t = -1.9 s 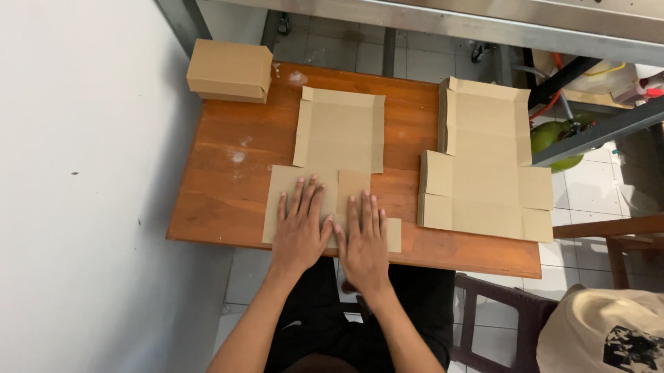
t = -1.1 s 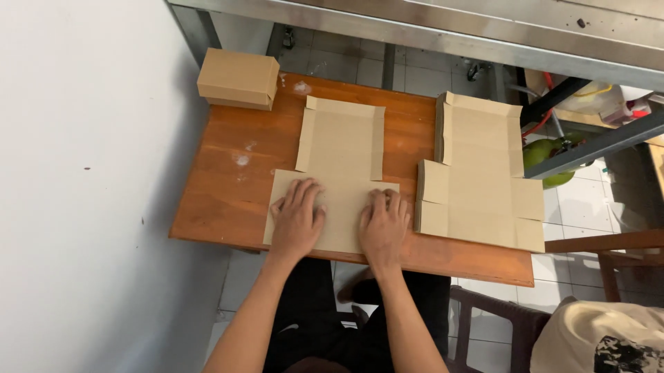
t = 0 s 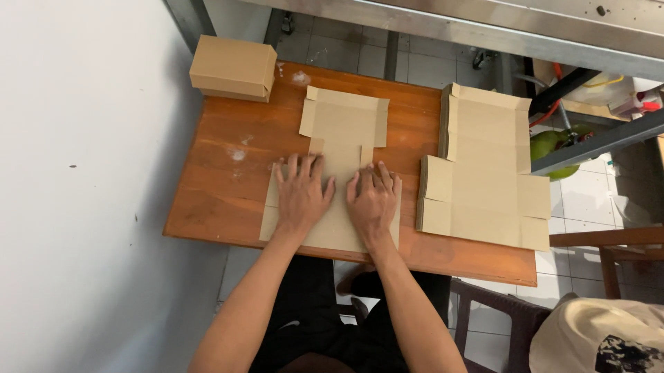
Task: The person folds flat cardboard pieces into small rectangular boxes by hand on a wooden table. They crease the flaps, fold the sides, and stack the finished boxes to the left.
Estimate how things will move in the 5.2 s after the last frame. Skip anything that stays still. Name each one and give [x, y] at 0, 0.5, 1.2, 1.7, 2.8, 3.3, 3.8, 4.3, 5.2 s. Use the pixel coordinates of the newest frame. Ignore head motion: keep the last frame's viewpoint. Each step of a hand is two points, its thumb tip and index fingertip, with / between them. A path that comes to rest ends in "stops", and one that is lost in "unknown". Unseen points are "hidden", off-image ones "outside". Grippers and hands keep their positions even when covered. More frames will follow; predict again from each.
left hand: [334, 179]/[321, 162] [327, 179]/[324, 159] [328, 133]/[310, 116] [330, 135]/[324, 111] [329, 136]/[329, 117] [321, 118]/[307, 96] [331, 112]/[338, 89] [337, 124]/[339, 109] [324, 128]/[326, 111]
right hand: [355, 174]/[361, 170] [353, 174]/[356, 159] [355, 145]/[376, 135] [344, 142]/[358, 118] [356, 140]/[367, 123] [368, 123]/[379, 108] [367, 115]/[363, 90] [343, 126]/[344, 104] [364, 139]/[367, 127]

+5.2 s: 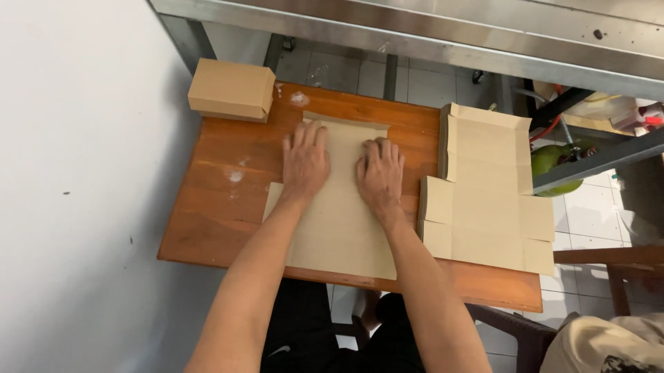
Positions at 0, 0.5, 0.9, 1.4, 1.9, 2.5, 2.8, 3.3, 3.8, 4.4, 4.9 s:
left hand: [322, 149]/[325, 132] [325, 136]/[300, 117] [328, 135]/[319, 112] [331, 144]/[325, 112] [321, 138]/[328, 114] [332, 140]/[326, 119] [333, 138]/[326, 117] [330, 138]/[325, 118] [328, 177]/[334, 170] [305, 246]/[315, 231] [305, 248]/[308, 219]
right hand: [363, 160]/[366, 148] [366, 136]/[389, 124] [366, 140]/[376, 120] [359, 145]/[376, 113] [374, 147]/[384, 114] [353, 143]/[363, 123] [355, 146]/[362, 126] [363, 255]/[354, 226] [333, 288]/[344, 259] [359, 240]/[358, 226] [336, 290]/[337, 256]

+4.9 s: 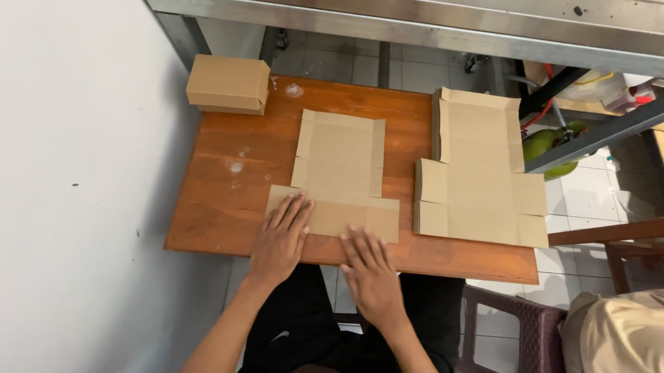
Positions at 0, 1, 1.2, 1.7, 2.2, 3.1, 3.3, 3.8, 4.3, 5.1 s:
brown cardboard folding box: [336, 181] [331, 194] [332, 184] [323, 175] [330, 175] [338, 173] [337, 172] [337, 174] [347, 182] [343, 197]
left hand: [310, 228]/[312, 201] [297, 257]/[297, 261] [316, 271]/[326, 269] [326, 222]/[327, 196] [304, 207]/[307, 189] [288, 181]/[283, 164] [289, 154]/[277, 128] [314, 189]/[308, 131] [293, 220]/[302, 217] [312, 243]/[325, 228]
right hand: [342, 266]/[341, 234] [398, 256]/[395, 252] [405, 216]/[401, 221] [365, 184]/[367, 159] [331, 210]/[329, 186] [370, 242]/[376, 215] [379, 243]/[377, 223] [382, 244]/[380, 224] [382, 245]/[379, 226] [383, 235]/[375, 219]

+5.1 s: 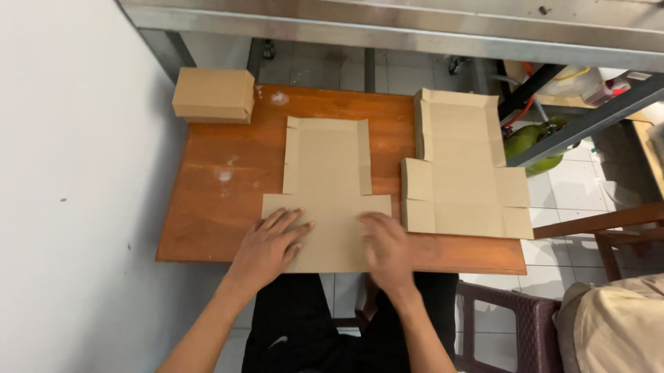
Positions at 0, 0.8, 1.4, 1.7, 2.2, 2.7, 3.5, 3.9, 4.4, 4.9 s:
left hand: [300, 245]/[313, 229] [318, 117]/[323, 110] [325, 189]/[330, 181] [321, 207]/[327, 192] [315, 207]/[311, 183] [315, 205]/[317, 184] [321, 207]/[332, 191] [316, 199]/[328, 180] [321, 149]/[315, 169] [276, 229]/[265, 203]
right hand: [369, 232]/[360, 217] [339, 213]/[340, 190] [339, 213]/[346, 198] [374, 210]/[367, 205] [297, 178]/[295, 163] [356, 202]/[366, 175] [364, 244]/[364, 223] [366, 245]/[363, 223] [368, 244]/[365, 221] [368, 245]/[368, 224]

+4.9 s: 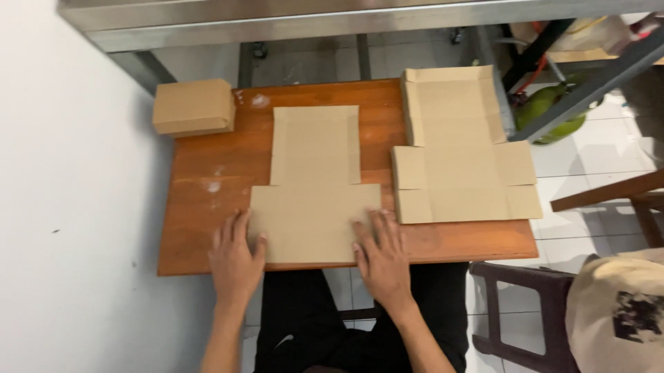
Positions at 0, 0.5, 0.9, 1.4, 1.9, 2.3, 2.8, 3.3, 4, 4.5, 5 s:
brown cardboard folding box: [315, 188] [314, 208] [315, 214] [314, 216] [305, 206] [309, 187] [306, 184] [306, 192] [306, 179] [312, 190] [304, 203]
left hand: [261, 236]/[248, 211] [284, 294]/[275, 269] [259, 288]/[248, 279] [270, 275]/[266, 251] [257, 238]/[264, 217] [277, 206]/[258, 189] [271, 216]/[272, 192] [279, 205]/[267, 181] [269, 175]/[262, 159] [267, 181]/[272, 166] [276, 229]/[269, 184]
right hand: [355, 244]/[353, 221] [375, 280]/[378, 279] [374, 274]/[376, 275] [373, 274]/[379, 274] [367, 242]/[364, 214] [347, 200]/[358, 186] [341, 210]/[339, 186] [345, 212]/[350, 180] [345, 173]/[358, 156] [356, 174]/[349, 165] [355, 192]/[344, 181]

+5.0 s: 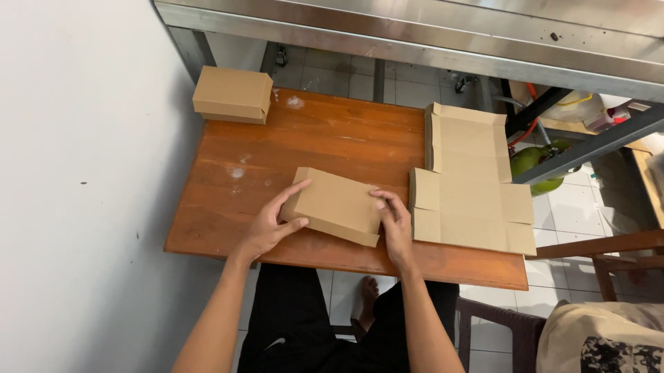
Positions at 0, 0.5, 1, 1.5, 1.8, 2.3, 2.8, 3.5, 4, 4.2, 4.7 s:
brown cardboard folding box: [335, 205] [332, 201] [333, 201] [335, 201] [340, 203] [337, 194] [333, 195] [327, 192] [320, 204] stops
left hand: [310, 224]/[309, 181] [296, 208]/[288, 174] [293, 210]/[286, 175] [294, 206]/[286, 175] [289, 212]/[301, 191] [307, 196]/[314, 172] [331, 240]/[322, 180] [303, 217]/[309, 191] [285, 229]/[284, 213] [288, 231]/[287, 214] [295, 229]/[304, 181]
right hand: [382, 205]/[372, 193] [367, 208]/[369, 193] [369, 209]/[369, 194] [369, 210]/[370, 195] [370, 210]/[373, 195] [346, 230]/[358, 199] [352, 223]/[356, 201] [354, 219]/[356, 195] [347, 237]/[349, 199] [346, 236]/[347, 199] [346, 234]/[339, 193]

